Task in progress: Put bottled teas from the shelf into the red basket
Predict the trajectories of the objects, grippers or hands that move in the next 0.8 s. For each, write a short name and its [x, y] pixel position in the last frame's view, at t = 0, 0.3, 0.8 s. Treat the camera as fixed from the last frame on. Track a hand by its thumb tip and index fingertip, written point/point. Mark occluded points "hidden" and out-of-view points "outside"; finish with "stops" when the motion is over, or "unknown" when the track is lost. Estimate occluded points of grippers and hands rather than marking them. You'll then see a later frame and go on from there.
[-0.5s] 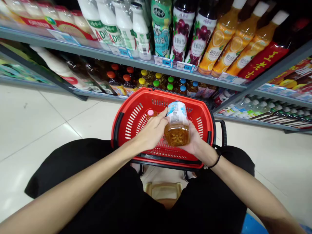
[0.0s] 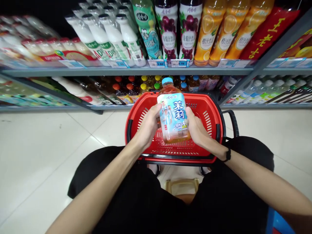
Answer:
blue-capped jasmine tea bottle: [173, 114] [164, 117] [163, 120]
left hand: [162, 102]/[171, 106] [156, 100]/[169, 107] [153, 106]/[165, 112]
right hand: [185, 108]/[173, 119] [186, 112]/[177, 129] [182, 107]/[171, 123]

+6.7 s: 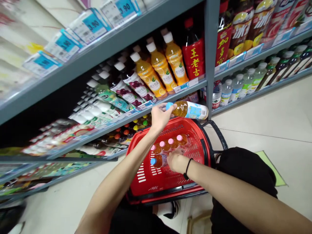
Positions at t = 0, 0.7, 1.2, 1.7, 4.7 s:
blue-capped jasmine tea bottle: [188, 110] [143, 165] [131, 169] [143, 163] [130, 167]
left hand: [177, 104]/[174, 107] [114, 142]/[130, 142] [128, 168]/[123, 147] [146, 175]/[128, 145] [137, 177]/[120, 151]
right hand: [170, 166]/[167, 163] [150, 150]/[144, 159] [128, 152]/[131, 154] [145, 145]/[145, 149] unknown

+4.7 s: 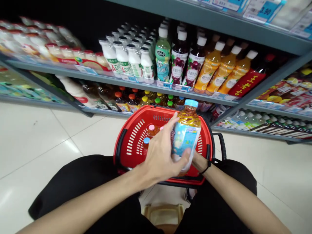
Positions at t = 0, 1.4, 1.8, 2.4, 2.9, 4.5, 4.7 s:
blue-capped jasmine tea bottle: [185, 138] [200, 172] [199, 170] [184, 138] [172, 134] [175, 141] [172, 145]
left hand: [189, 149]/[178, 118] [208, 195]/[222, 193] [205, 193]/[221, 192] [185, 153]/[192, 120] [171, 122]/[168, 114] [177, 141]/[169, 138] [176, 141]/[167, 139]

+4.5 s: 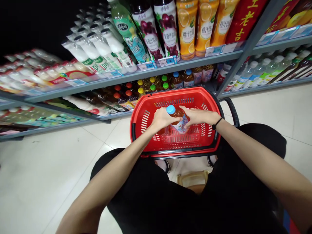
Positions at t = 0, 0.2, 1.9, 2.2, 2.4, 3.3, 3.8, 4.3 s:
blue-capped jasmine tea bottle: [179, 120] [179, 124] [170, 129] [170, 129] [170, 129] [170, 129] [170, 129] hidden
blue-capped jasmine tea bottle: [189, 79] [189, 79] [189, 79] [189, 79] [189, 79] [190, 80] [213, 82] [254, 71]
left hand: [180, 119]/[171, 118] [181, 120]/[172, 120] [166, 121]/[162, 122] [175, 143]/[175, 140] [171, 140]/[173, 138] [168, 135]/[170, 134] [170, 131]/[169, 133] [174, 130]/[173, 131]
right hand: [185, 128]/[179, 107] [190, 126]/[187, 115] [178, 118]/[185, 119] [183, 94]/[181, 91] [185, 80]/[185, 77] [189, 74]/[195, 74] [210, 77]/[217, 75] [259, 57]/[273, 55]

